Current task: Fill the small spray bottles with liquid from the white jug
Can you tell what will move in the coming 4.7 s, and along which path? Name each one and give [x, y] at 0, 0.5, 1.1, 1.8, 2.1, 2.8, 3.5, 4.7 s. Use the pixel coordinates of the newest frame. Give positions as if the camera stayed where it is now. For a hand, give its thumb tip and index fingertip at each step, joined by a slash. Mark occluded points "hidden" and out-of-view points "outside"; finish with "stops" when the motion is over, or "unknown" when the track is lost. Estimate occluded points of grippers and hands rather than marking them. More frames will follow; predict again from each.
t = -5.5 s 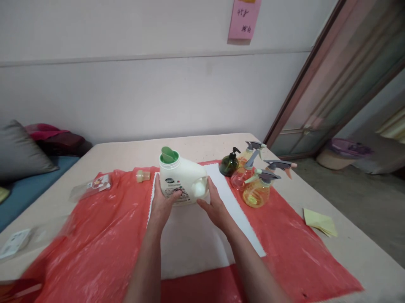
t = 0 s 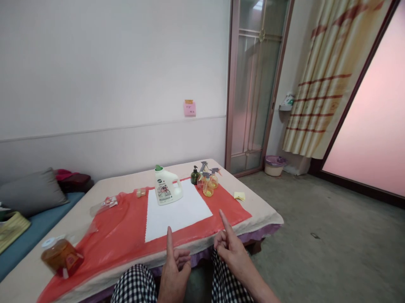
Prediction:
left hand: [188, 257]/[166, 233] [139, 256]/[129, 245] [138, 267]/[136, 257] [138, 268]/[138, 258] [139, 267]/[137, 258] [139, 269]/[138, 259] [138, 268]/[139, 259] [189, 200]/[184, 191]
right hand: [218, 247]/[222, 213] [218, 248]/[216, 235] [218, 254]/[213, 244] [218, 258]/[212, 247] [219, 259]/[211, 250] [217, 260]/[210, 253] [215, 253]/[210, 250] unknown

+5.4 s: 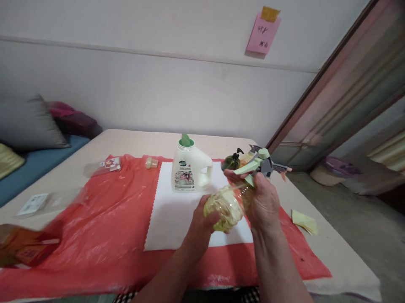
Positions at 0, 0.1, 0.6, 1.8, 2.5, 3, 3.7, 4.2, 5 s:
yellow translucent spray bottle: [224, 208] [227, 212] [226, 207] [191, 194] [207, 185] [218, 149] [209, 135] [214, 139] [194, 127]
gray and green spray head: [261, 166] [257, 167] [266, 166] [265, 166] [232, 182] [215, 190] stops
left hand: [219, 209]/[221, 201] [210, 200]/[230, 210] [221, 211]/[209, 195] [181, 186]/[195, 190] [195, 188]/[201, 179] [202, 189]/[203, 192] [199, 189]/[200, 191] [198, 189]/[199, 191] [194, 187]/[195, 189]
right hand: [254, 171]/[241, 177] [254, 172]/[240, 178] [259, 171]/[246, 178] [262, 168]/[251, 176] [198, 203]/[213, 176] [219, 161]/[224, 139] [225, 138]/[208, 123] [225, 147]/[215, 127] [209, 114]/[185, 121]

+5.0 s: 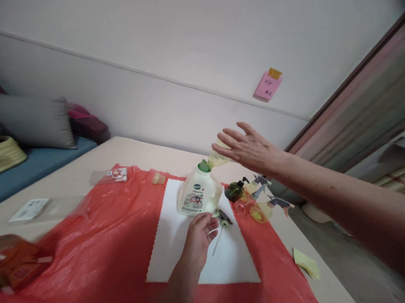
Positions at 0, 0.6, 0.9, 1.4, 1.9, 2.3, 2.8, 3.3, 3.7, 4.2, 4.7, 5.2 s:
yellow translucent spray bottle: [220, 157] [239, 194] [210, 216] [216, 220] [219, 232] [222, 227] [218, 225] [222, 227] [219, 226] [219, 226] [217, 227] [203, 219]
gray and green spray head: [223, 218] [223, 218] [223, 218] [231, 213] [308, 210] [248, 208] [235, 209] [244, 210] [240, 211] [237, 210] [241, 218] [200, 211]
left hand: [211, 214]/[210, 216] [215, 215]/[213, 210] [218, 217]/[205, 204] [220, 228]/[206, 211] [218, 242]/[208, 220] [220, 238]/[211, 216] [215, 233]/[208, 212] [217, 233]/[212, 214] [220, 233]/[212, 214] [226, 238]/[214, 216] [226, 237]/[211, 212] [204, 217]/[185, 201]
right hand: [236, 150]/[213, 152] [233, 207]/[242, 184] [228, 227]/[227, 211] [230, 214]/[237, 214] [292, 212]/[310, 215] [242, 212]/[250, 204] [228, 217]/[236, 203] [232, 218]/[230, 211] [230, 218]/[227, 209] [229, 218]/[222, 209] [225, 223]/[221, 207] [222, 223]/[220, 207]

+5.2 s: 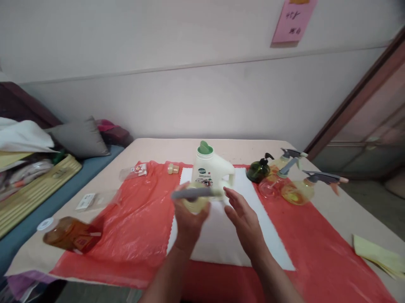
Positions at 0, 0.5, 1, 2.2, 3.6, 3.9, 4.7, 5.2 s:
yellow translucent spray bottle: [195, 200] [173, 173] stops
gray and green spray head: [195, 194] [167, 157] [171, 158] stops
pink translucent spray bottle: [271, 186] [271, 186] [271, 186] [262, 192] [207, 213] [207, 216] [206, 212] [251, 177]
blue-gray and green spray head: [288, 167] [288, 167] [288, 167] [249, 177] [175, 180] [175, 178] [166, 178] [134, 186]
left hand: [207, 200]/[187, 185] [179, 172]/[166, 170] unknown
right hand: [226, 205]/[227, 189] [261, 192]/[255, 192] [297, 190]/[293, 187] [260, 190]/[265, 178] [227, 205]/[208, 200] [224, 222]/[211, 203] [224, 228]/[218, 199] [274, 180]/[259, 169]

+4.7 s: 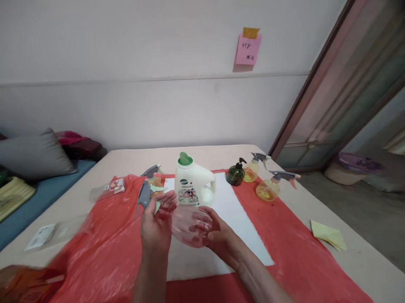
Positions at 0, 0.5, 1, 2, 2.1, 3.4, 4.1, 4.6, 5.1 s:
pink translucent spray bottle: [190, 226] [227, 183] [211, 157] [192, 140] [196, 143] [203, 212] [196, 218] [191, 223] [189, 220]
blue-gray and green spray head: [146, 196] [107, 209] [110, 207] [109, 207] [110, 207] [149, 197] [159, 195] [153, 195] [154, 196]
left hand: [153, 197]/[161, 195] [106, 208]/[123, 200] [114, 204]/[128, 199] [115, 204]/[128, 199] [117, 203]/[129, 198] [152, 198]/[165, 195] [168, 196]/[177, 199] [160, 197]/[168, 201] [160, 197]/[168, 201]
right hand: [209, 239]/[201, 209] [246, 186]/[234, 176] [222, 149]/[220, 141] [189, 138]/[194, 119] [198, 147]/[206, 123] [223, 210]/[218, 197] [214, 216]/[206, 211] [202, 228]/[200, 212] [199, 228]/[200, 208]

